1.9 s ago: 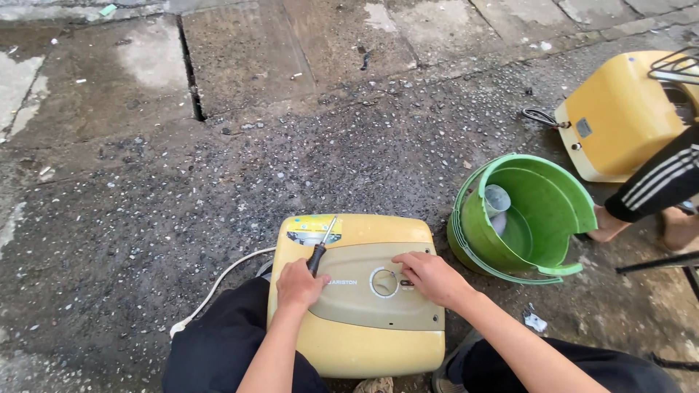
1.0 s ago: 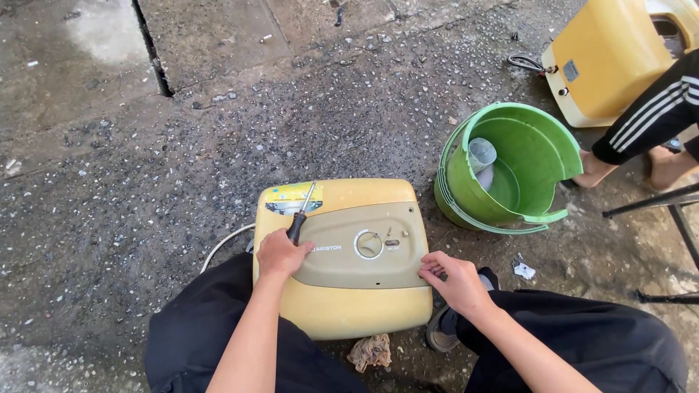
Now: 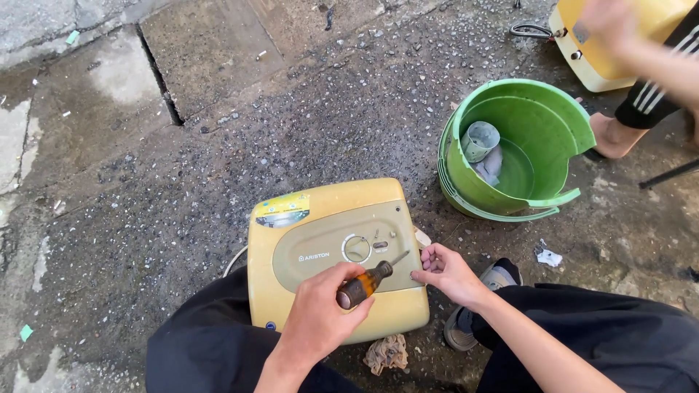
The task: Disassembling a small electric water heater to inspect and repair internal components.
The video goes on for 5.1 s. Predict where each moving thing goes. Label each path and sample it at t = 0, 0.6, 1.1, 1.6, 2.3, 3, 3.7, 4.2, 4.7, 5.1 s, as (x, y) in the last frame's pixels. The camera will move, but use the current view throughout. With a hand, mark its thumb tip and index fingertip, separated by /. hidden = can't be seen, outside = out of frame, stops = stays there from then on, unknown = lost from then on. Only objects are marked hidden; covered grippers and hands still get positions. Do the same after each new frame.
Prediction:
screwdriver with dark amber handle: (369, 281) (386, 276) (397, 275) (395, 278) (390, 272) (383, 255) (373, 263) (381, 272) (408, 283) (419, 259)
left hand: (370, 301)/(365, 279) (397, 283)/(384, 267) (403, 283)/(394, 267) (405, 285)/(397, 278) (398, 280)/(388, 265) (403, 255)/(382, 257) (388, 259)/(369, 259) (394, 271)/(382, 267) (410, 300)/(407, 286) (418, 278)/(421, 251)
right hand: (412, 276)/(423, 265) (415, 278)/(422, 266) (415, 278)/(422, 265) (415, 277)/(420, 266) (414, 277)/(421, 266) (412, 282)/(421, 265) (412, 282)/(421, 265) (410, 282)/(421, 264) (418, 279)/(420, 270) (415, 281)/(407, 264)

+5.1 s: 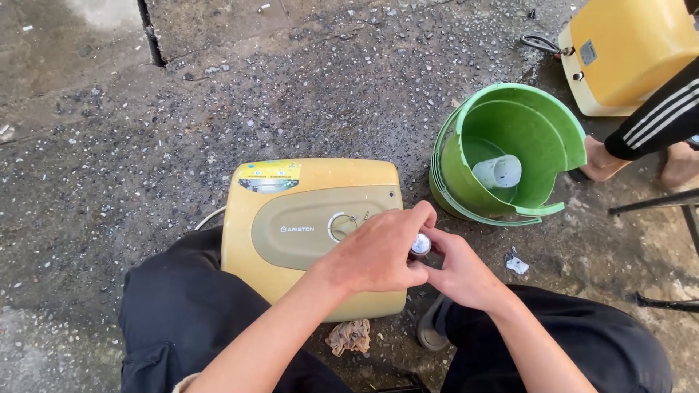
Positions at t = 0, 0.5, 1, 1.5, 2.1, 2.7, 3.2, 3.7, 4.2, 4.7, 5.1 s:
screwdriver with dark amber handle: (419, 247) (440, 246) (424, 244) (426, 242) (423, 246) (427, 249) (431, 246) (424, 244) stops
left hand: (420, 266)/(427, 239) (448, 263)/(462, 236) (437, 260)/(431, 240) (423, 252)/(440, 241) (436, 258)/(444, 235) (419, 261)/(451, 242) (434, 257)/(441, 239) (426, 257)/(450, 236) (434, 258)/(443, 242) (424, 255)/(446, 240) (429, 260)/(441, 236)
right hand: (409, 268)/(403, 250) (408, 266)/(412, 246) (406, 262)/(403, 247) (407, 263)/(397, 242) (413, 266)/(405, 257) (416, 262)/(405, 247) (404, 265)/(394, 251) (410, 265)/(403, 249) (412, 253)/(394, 232) (415, 258)/(400, 240) (410, 261)/(397, 244)

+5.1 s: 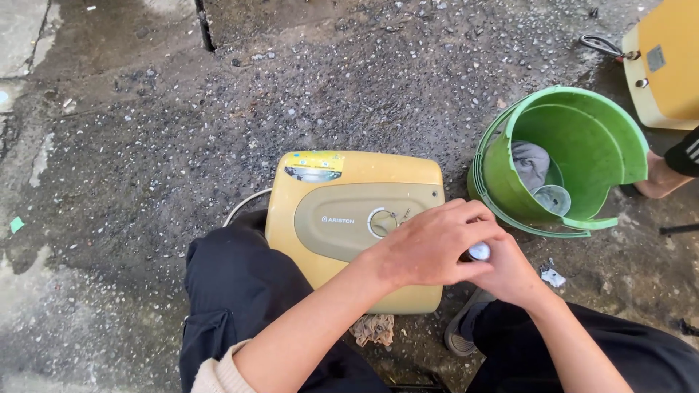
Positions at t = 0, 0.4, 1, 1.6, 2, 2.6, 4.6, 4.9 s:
small metal screw: (406, 214) (406, 214) (406, 214) (406, 214) (406, 214) (406, 214) hidden (439, 205)
left hand: (485, 264)/(499, 241) (483, 263)/(493, 249) (481, 259)/(490, 244) (482, 268)/(500, 244) (477, 258)/(484, 236) (472, 257)/(456, 245) unknown
right hand: (457, 263)/(445, 245) (455, 264)/(445, 247) (452, 263)/(446, 249) (451, 264)/(447, 252) (447, 263)/(445, 252) (448, 266)/(450, 256) (443, 189)/(455, 181) (444, 194)/(448, 181)

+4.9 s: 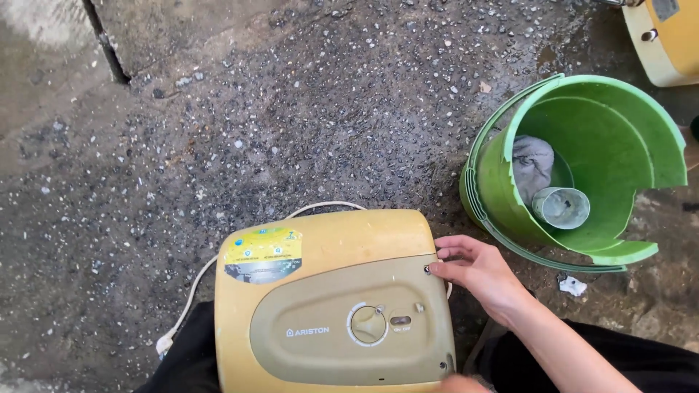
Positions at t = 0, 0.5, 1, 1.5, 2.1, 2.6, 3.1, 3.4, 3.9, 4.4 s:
screwdriver with dark amber handle: hidden (385, 302) (387, 293) (382, 280) (468, 257) (448, 265) hidden hidden hidden hidden
left hand: outside (409, 302)/(410, 284) (407, 294)/(410, 275) (403, 286)/(407, 268) (475, 281)/(476, 265) (486, 276)/(432, 264) (481, 240)/(468, 230) (472, 247)/(461, 240) (468, 255)/(459, 242) (463, 253)/(456, 241)
right hand: (432, 270)/(434, 244) (428, 267)/(430, 246) (426, 268)/(430, 246) (428, 266)/(429, 244) (440, 267)/(434, 251) (433, 300)/(435, 277) (437, 280)/(439, 255) (440, 273)/(444, 253) (438, 282)/(436, 250) (437, 280)/(445, 253)

